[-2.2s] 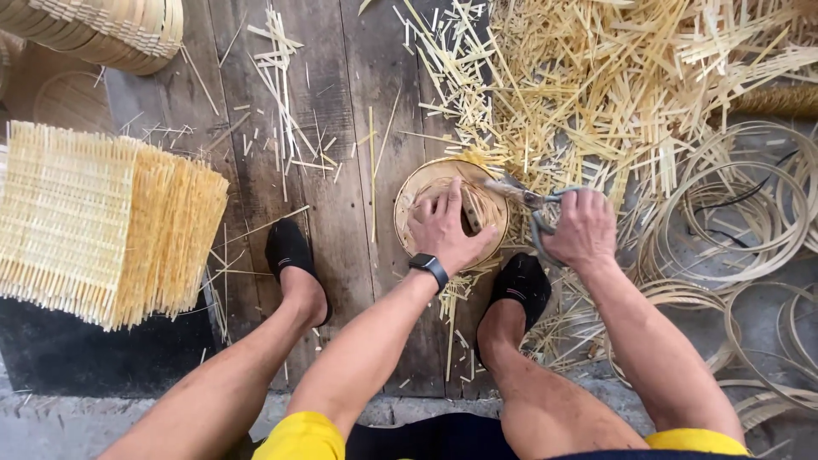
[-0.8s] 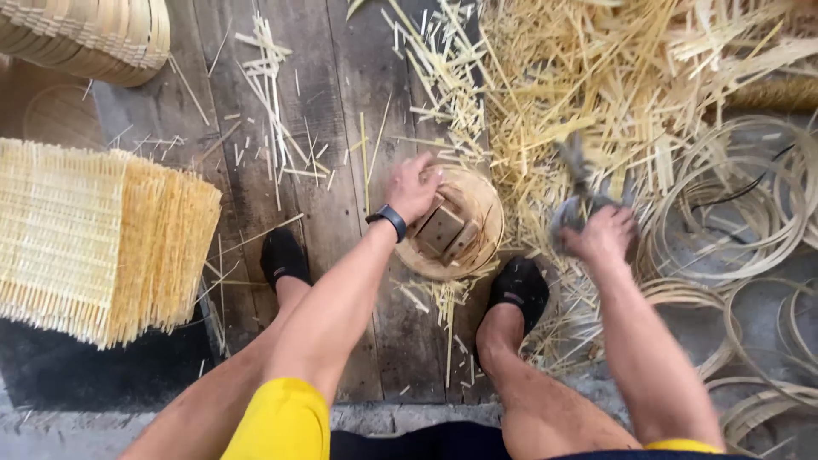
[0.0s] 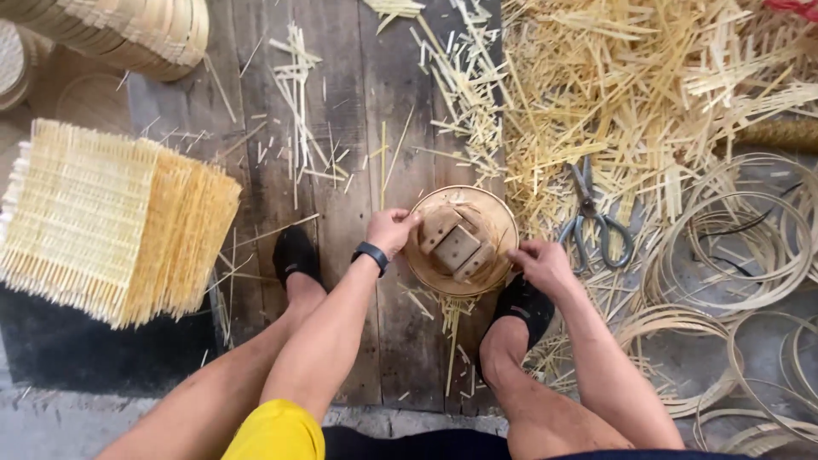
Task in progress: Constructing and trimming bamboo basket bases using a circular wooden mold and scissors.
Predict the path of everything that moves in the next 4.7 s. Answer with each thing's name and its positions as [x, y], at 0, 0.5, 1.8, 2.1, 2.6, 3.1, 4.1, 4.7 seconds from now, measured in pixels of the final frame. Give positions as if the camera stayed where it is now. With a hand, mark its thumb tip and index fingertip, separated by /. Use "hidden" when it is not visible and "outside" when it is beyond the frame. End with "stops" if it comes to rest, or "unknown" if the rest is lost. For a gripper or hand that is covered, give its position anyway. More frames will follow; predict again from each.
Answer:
round wooden mold: [460, 241] [457, 229] [514, 235] [541, 247] [497, 253] [432, 224] hidden hidden
round woven bamboo tray: [460, 241] [457, 230] [428, 222] [431, 250] hidden hidden hidden hidden
woven bamboo mat: [77, 221] [77, 221] [77, 221] [77, 221] [77, 221] [77, 221] [421, 223] [436, 212]
left hand: [416, 220]/[406, 215] [409, 233]/[413, 229] [374, 208]/[381, 199] [387, 268]/[392, 268] [458, 244]/[463, 269] [250, 191]/[211, 155] [427, 286]/[424, 290] [389, 222]/[384, 214]
right hand: [510, 252]/[511, 254] [504, 251]/[496, 250] [569, 242]/[535, 223] [601, 258]/[567, 233] [533, 260]/[508, 242] [478, 251]/[469, 248] [511, 215]/[496, 216] [489, 225]/[498, 215]

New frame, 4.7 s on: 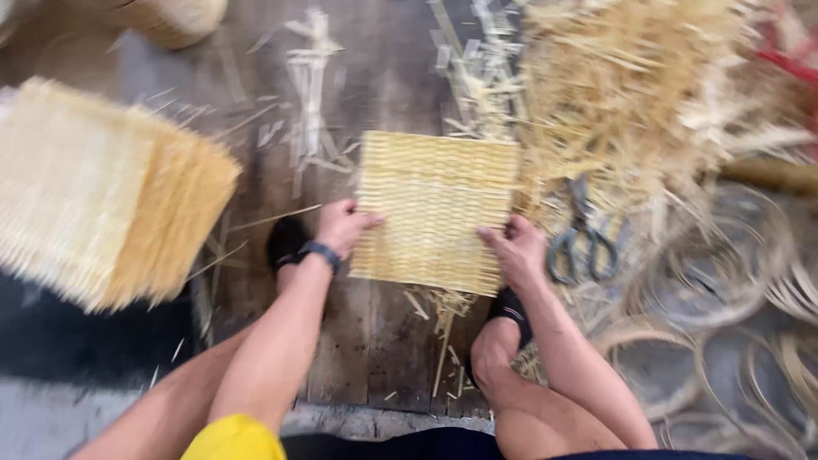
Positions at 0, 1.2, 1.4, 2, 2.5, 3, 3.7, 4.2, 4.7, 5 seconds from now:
thin bamboo hoop: hidden [508, 207] [508, 233] [470, 313] [510, 328] [476, 215] [459, 195] [448, 208] stops
left hand: [381, 218]/[375, 210] [413, 146]/[449, 153] [421, 166]/[448, 171] [475, 206]/[498, 216] [424, 151]/[433, 229] [378, 156]/[400, 176] [367, 156]/[381, 175] [390, 200]/[384, 190] [395, 212]/[386, 205] [397, 205]/[390, 199]
right hand: [482, 230]/[490, 221] [583, 290]/[565, 274] [609, 253]/[629, 206] [513, 226]/[508, 214] [465, 241]/[447, 232] [597, 171]/[559, 181] [576, 179]/[537, 197] [506, 211]/[515, 201] [509, 199]/[517, 197] [511, 200]/[520, 198]

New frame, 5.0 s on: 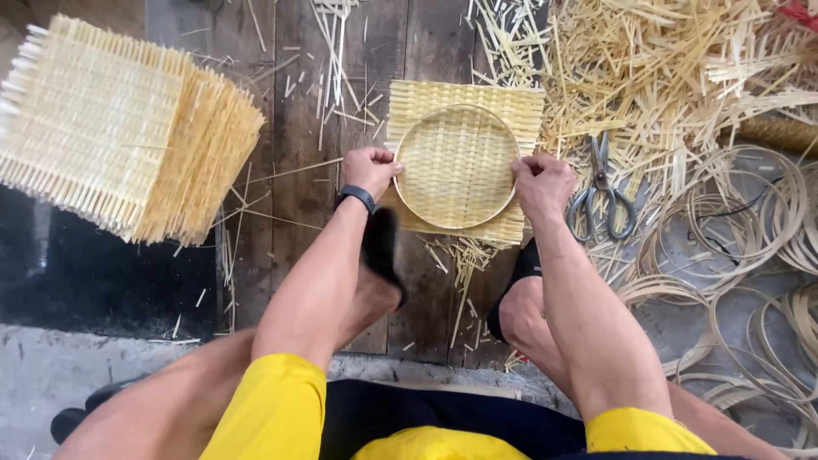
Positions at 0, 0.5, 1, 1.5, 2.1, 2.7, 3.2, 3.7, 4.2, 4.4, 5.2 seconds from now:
large metal scissors: [601, 184] [601, 184] [601, 184] [601, 184] [601, 184] [601, 184] [575, 197] [573, 195] [530, 187] [535, 180] [549, 220]
round wooden mold: hidden hidden hidden hidden hidden hidden [442, 166] [462, 178] stops
woven bamboo mat: [460, 161] [460, 161] [447, 163] [452, 155] [440, 169] [482, 135] [457, 162] [474, 172] [479, 178] stops
thin bamboo hoop: [456, 166] [457, 168] [445, 178] [445, 175] [440, 180] [476, 147] hidden hidden hidden hidden hidden
left hand: [400, 166]/[393, 160] [402, 170]/[390, 164] [400, 152]/[390, 146] [439, 112]/[435, 116] [439, 109]/[432, 123] [452, 168]/[451, 160] [478, 174]/[407, 138] [477, 208]/[465, 136] [467, 220]/[477, 146] [467, 223]/[482, 149] [477, 219]/[483, 147]
right hand: [517, 160]/[526, 158] [517, 164]/[525, 163] [498, 172]/[502, 161] [398, 233]/[409, 180] [460, 115]/[457, 136] [653, 220]/[649, 217] [560, 234]/[583, 219] [548, 214]/[562, 209] [545, 211]/[563, 200] [537, 198]/[567, 184] [532, 241]/[560, 220]

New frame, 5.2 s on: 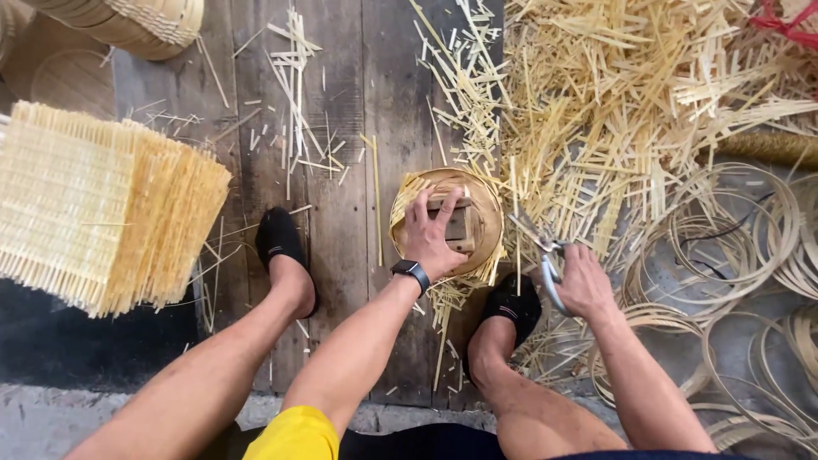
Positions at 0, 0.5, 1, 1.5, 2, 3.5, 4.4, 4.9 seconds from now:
large metal scissors: [546, 250] [539, 224] [526, 206] [519, 203] [521, 210] [515, 205] [535, 222] [519, 208]
left hand: [465, 257]/[459, 189] [464, 261]/[461, 191] [456, 262]/[462, 191] [435, 271]/[483, 214] [467, 260]/[471, 209] [455, 264]/[452, 189] [440, 260]/[462, 201] [467, 252]/[448, 190]
right hand: [531, 272]/[561, 248] [544, 245]/[573, 233] [529, 231]/[562, 211] [528, 224]/[556, 208] [531, 222]/[559, 216] [526, 228]/[557, 210] [536, 242]/[568, 220] [538, 226]/[554, 214]

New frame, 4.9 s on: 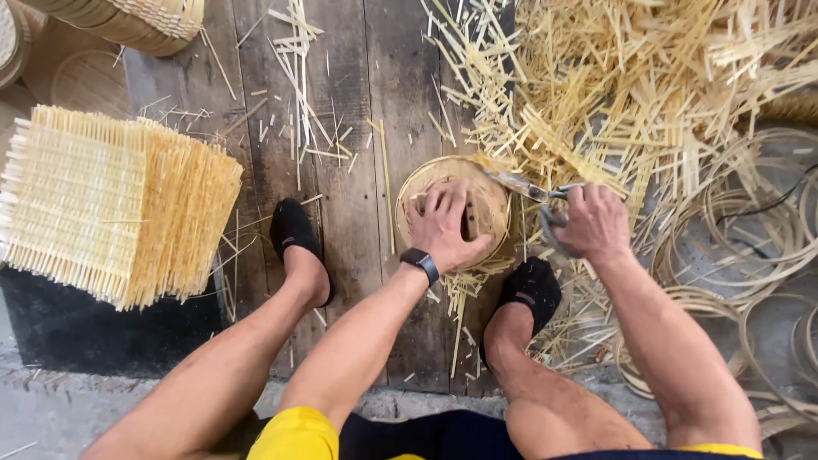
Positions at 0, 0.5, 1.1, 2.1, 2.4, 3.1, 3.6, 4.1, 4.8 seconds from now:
large metal scissors: [539, 194] [530, 194] [529, 198] [587, 180] stops
round wooden mold: [454, 213] [458, 221] [452, 224] [459, 224] [460, 223] [461, 229] [450, 216] [480, 210] [526, 233]
woven bamboo mat: [454, 213] [459, 221] [452, 224] [457, 226] [459, 225] [462, 228] [452, 214] [481, 195] [432, 246]
thin bamboo hoop: hidden hidden hidden [457, 226] [459, 225] [462, 228] [452, 214] [481, 195] [432, 246]
left hand: [483, 242]/[463, 179] [465, 267]/[489, 216] [451, 267]/[486, 236] [472, 176]/[463, 171] [478, 169]/[472, 167] [416, 207]/[408, 205] [423, 244]/[426, 244] [460, 214]/[452, 182] [387, 257]/[389, 260]
right hand: [561, 212]/[578, 199] [541, 212]/[570, 190] [543, 218]/[570, 194] [503, 224]/[515, 215] [506, 216]/[514, 219] [515, 232]/[516, 235] [500, 239]/[497, 243] [490, 226]/[509, 209] [557, 245]/[548, 224]

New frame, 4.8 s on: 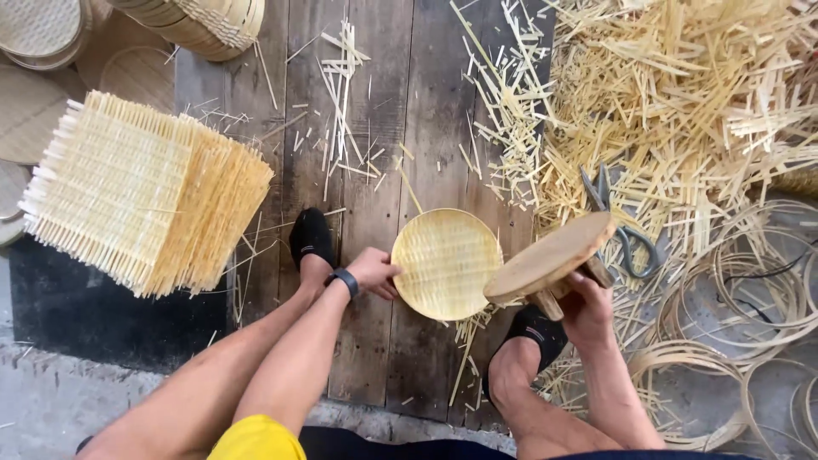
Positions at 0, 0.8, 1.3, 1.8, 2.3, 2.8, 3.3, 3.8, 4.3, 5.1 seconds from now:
round wooden mold: [551, 259] [469, 250] [440, 238] [435, 239] [435, 239] [435, 239] [435, 239] [435, 239] [435, 239] hidden
woven bamboo mat: [110, 190] [110, 190] [100, 188] [87, 194] [107, 201] [112, 194] [106, 195] [109, 194] [103, 197] [460, 221]
left hand: [401, 270]/[402, 273] [428, 229]/[420, 212] [174, 225]/[125, 205] [140, 226]/[120, 209] [167, 239]/[161, 223] [187, 250]/[156, 222] [187, 260]/[135, 225] [183, 275]/[139, 227] [148, 266]/[139, 226] [413, 293]/[426, 275]
right hand: [574, 276]/[566, 255] [523, 263]/[506, 262] [494, 261]/[486, 246] [520, 259]/[509, 252] [522, 259]/[512, 258] [517, 262]/[508, 263] [517, 262]/[506, 262] [519, 262]/[508, 262] [522, 261]/[512, 262] [547, 232]/[538, 229]

